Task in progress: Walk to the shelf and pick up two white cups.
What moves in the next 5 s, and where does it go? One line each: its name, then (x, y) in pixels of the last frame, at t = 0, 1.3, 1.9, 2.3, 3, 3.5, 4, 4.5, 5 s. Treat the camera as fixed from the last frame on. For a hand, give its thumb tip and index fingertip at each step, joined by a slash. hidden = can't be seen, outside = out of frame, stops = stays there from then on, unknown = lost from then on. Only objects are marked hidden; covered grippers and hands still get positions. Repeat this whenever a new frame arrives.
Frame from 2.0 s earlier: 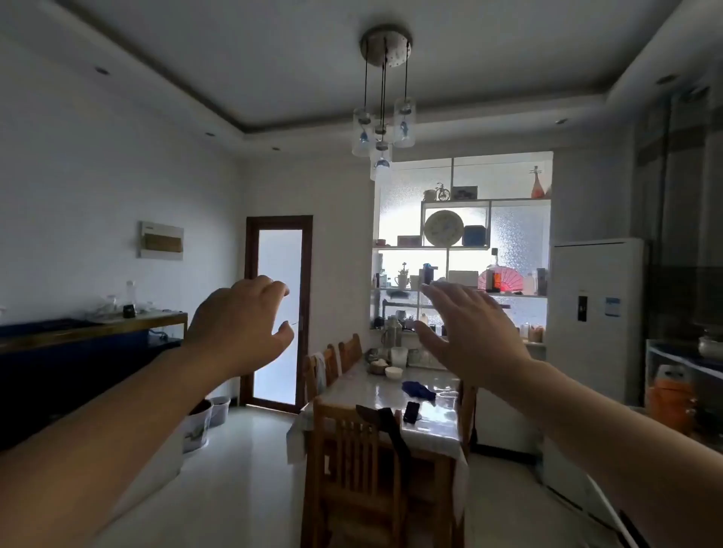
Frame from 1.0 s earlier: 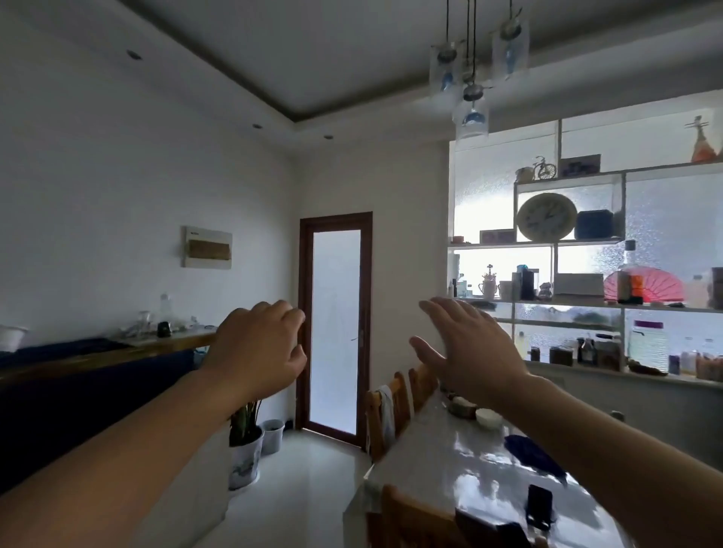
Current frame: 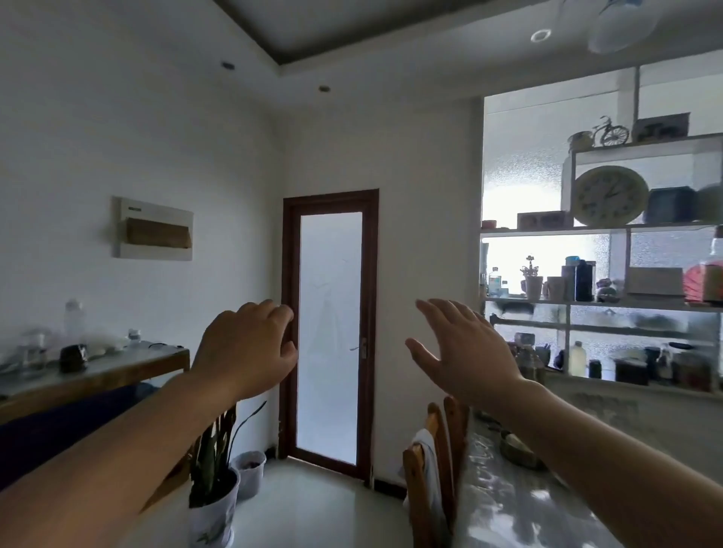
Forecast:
left hand: (292, 338)/(290, 313) (371, 299)/(370, 291) (387, 294)/(387, 287) (418, 288)/(418, 283) (460, 288)/(462, 283) (481, 287)/(484, 282) (509, 285)/(511, 279) (523, 285)/(523, 283) (523, 283)/(521, 285)
right hand: (405, 340)/(417, 302) (407, 300)/(416, 287) (413, 295)/(421, 285) (441, 291)/(450, 282) (477, 290)/(487, 283) (490, 288)/(500, 281) (519, 288)/(530, 282) (535, 285)/(547, 284) (541, 283)/(543, 285)

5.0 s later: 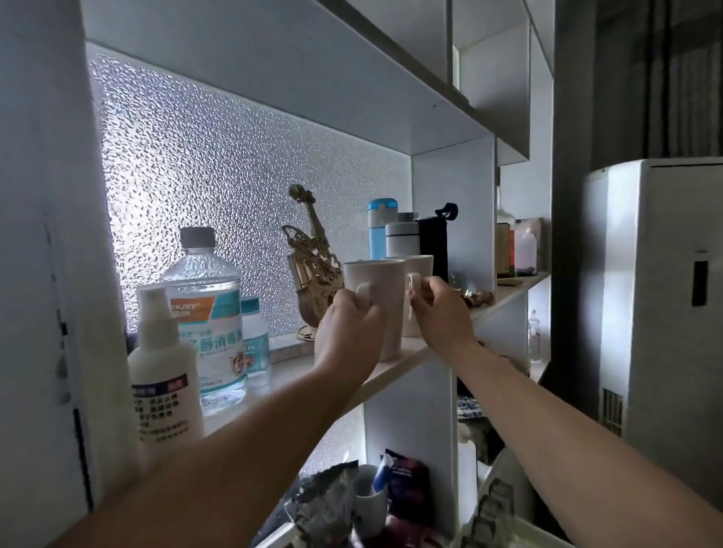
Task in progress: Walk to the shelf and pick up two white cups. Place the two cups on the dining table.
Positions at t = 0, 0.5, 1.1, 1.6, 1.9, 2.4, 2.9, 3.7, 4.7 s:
white cup with handle: (375, 308) (376, 310) (375, 310) (458, 336) (552, 425) outside hidden hidden hidden
white cup with yellow emblem: (415, 294) (416, 296) (450, 298) (562, 324) outside hidden hidden hidden hidden
left hand: (373, 299)/(367, 311) (373, 289)/(375, 310) (374, 299)/(383, 314) (450, 331)/(452, 349) (549, 425)/(569, 465) unknown
right hand: (411, 285)/(412, 292) (420, 285)/(419, 299) (471, 289)/(466, 297) (616, 323)/(609, 330) outside unknown

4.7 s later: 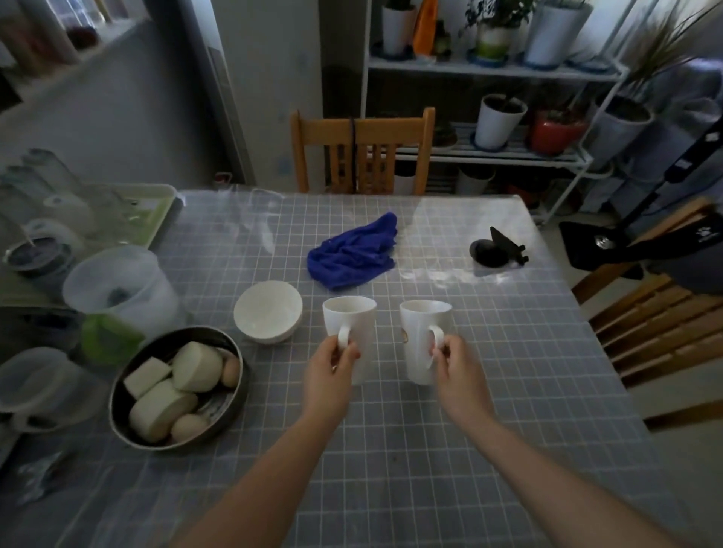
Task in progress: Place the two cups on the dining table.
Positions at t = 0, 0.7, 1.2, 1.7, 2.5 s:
white cup with handle: (350, 337) (354, 352) (358, 370) stops
white cup with yellow emblem: (425, 339) (432, 350) (439, 366) (441, 371) (443, 374)
left hand: (354, 345)/(360, 349) (361, 381)/(364, 385) (371, 413)/(378, 407) (372, 413)/(379, 416) (318, 417)/(283, 354)
right hand: (436, 347)/(434, 357) (443, 381)/(441, 385) (446, 415)/(442, 414) (445, 423)/(443, 423) (476, 393)/(486, 356)

